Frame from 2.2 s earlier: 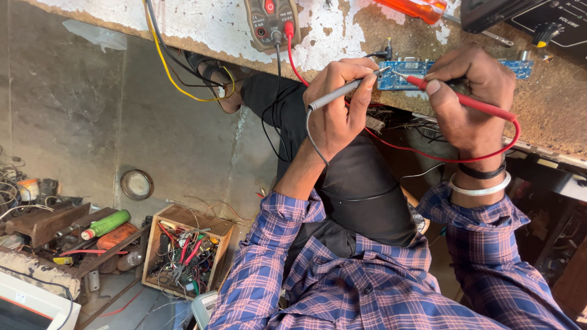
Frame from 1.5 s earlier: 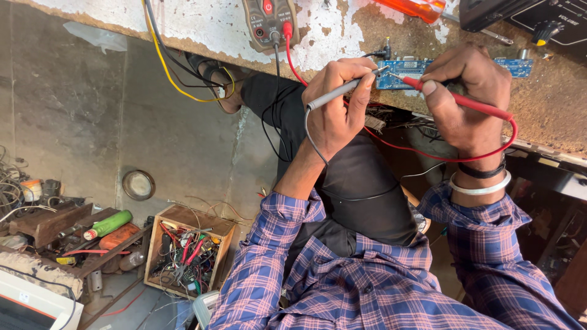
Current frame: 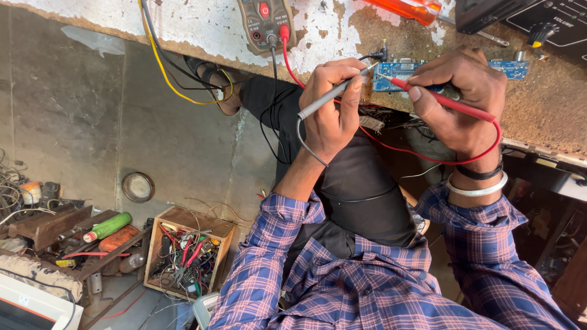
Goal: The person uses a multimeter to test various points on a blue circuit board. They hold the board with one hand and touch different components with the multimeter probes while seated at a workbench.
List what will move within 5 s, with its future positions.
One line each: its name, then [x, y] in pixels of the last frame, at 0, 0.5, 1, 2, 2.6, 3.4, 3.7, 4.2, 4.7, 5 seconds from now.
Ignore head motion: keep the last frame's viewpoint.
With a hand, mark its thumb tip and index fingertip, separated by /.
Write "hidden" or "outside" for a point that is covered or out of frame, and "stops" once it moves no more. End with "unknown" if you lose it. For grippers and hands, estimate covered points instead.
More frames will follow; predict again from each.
red multimeter probe: [441, 99] [441, 100] [442, 100] [441, 101] [440, 102] [525, 104] [501, 106] [476, 113] [468, 107] [469, 106]
right hand: [412, 88]/[422, 87] [413, 88]/[424, 90] [412, 89]/[420, 89] [412, 91]/[424, 90] [412, 90]/[424, 89] [557, 96]/[536, 70] [492, 72]/[496, 59] [445, 83]/[438, 85] [436, 82]/[429, 81] [439, 80]/[430, 80]

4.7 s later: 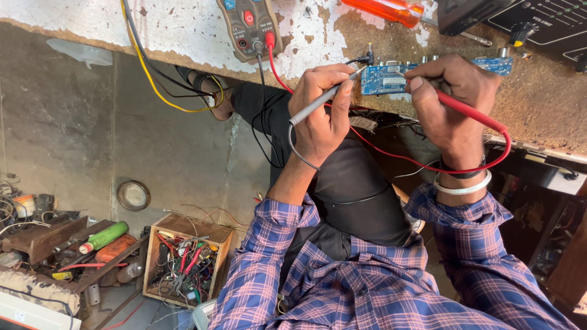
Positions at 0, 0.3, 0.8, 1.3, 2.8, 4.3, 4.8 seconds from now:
red multimeter probe: [455, 105] [456, 104] [456, 104] [456, 105] [432, 134] [435, 132] [436, 131]
right hand: [423, 81]/[416, 80] [426, 79]/[417, 79] [425, 81]/[416, 80] [426, 82]/[418, 80] [399, 132]/[434, 85] [398, 130]/[440, 83] [401, 129]/[439, 83]

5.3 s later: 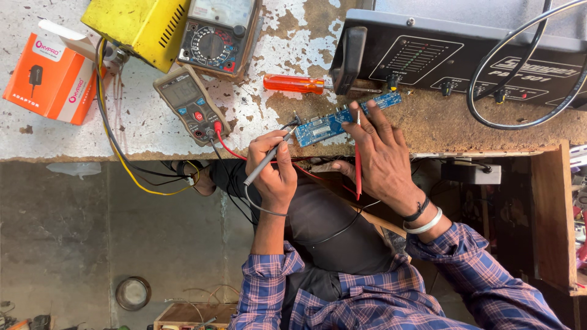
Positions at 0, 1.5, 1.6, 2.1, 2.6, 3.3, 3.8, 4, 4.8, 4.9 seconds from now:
blue circuit board: [347, 117] [341, 125] [339, 127] [338, 130] [336, 135] [337, 129] [338, 137] stops
grey multimeter probe: [268, 159] [266, 156] [265, 157] [250, 164] [255, 162] [250, 166] [252, 166] stops
left hand: [285, 142]/[278, 141] [282, 140]/[277, 138] [283, 141]/[277, 139] [266, 152]/[260, 146] [273, 147]/[267, 143] [267, 151]/[262, 144] [269, 149]/[264, 143] stops
right hand: [331, 165]/[347, 123] [366, 129]/[354, 126] [365, 131]/[353, 128] [366, 133]/[360, 131] [362, 140]/[357, 140] [359, 133]/[366, 135] [360, 141]/[365, 139] [361, 139]/[366, 137] [352, 142]/[363, 140] [352, 143]/[364, 141]

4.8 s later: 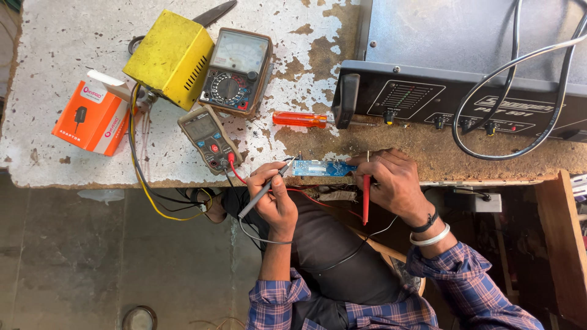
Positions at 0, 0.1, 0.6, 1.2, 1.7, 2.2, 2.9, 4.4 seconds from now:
right hand: [354, 172]/[364, 171] [354, 173]/[365, 172] [365, 171]/[363, 173] [366, 172]/[363, 174] [366, 172]/[363, 174] [361, 172]/[360, 174] [354, 161]/[367, 157] [349, 172]/[355, 165]

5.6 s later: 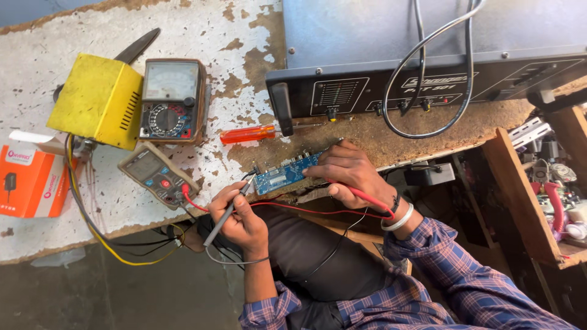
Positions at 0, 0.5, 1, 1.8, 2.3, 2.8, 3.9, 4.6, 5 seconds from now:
red multimeter probe: [360, 194] [348, 191] [332, 190] [329, 185] [328, 184] [327, 183] [330, 188] [322, 186] [322, 187]
right hand: [329, 189]/[310, 172] [319, 181]/[321, 170] [311, 183]/[309, 178] [309, 179]/[311, 177] [306, 177]/[311, 177] [307, 176]/[312, 176] [306, 189]/[316, 182] [314, 193]/[310, 181] [315, 195]/[310, 183]

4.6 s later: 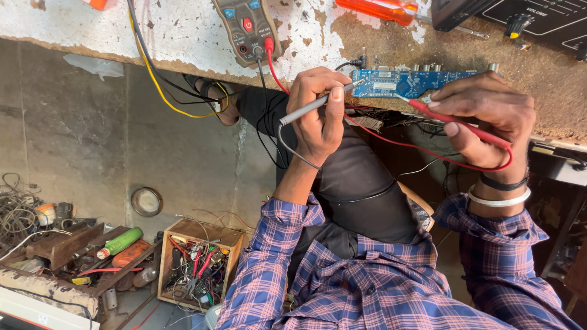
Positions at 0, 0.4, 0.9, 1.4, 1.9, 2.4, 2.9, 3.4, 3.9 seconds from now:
red multimeter probe: [456, 123] [453, 124] [454, 120] [453, 118] [457, 120] [457, 109] [453, 109] stops
right hand: [442, 126]/[439, 108] [439, 129]/[435, 111] [443, 122]/[436, 107] [441, 123]/[436, 106] [447, 115]/[451, 107] [449, 104]/[454, 99] [444, 107]/[449, 102] stops

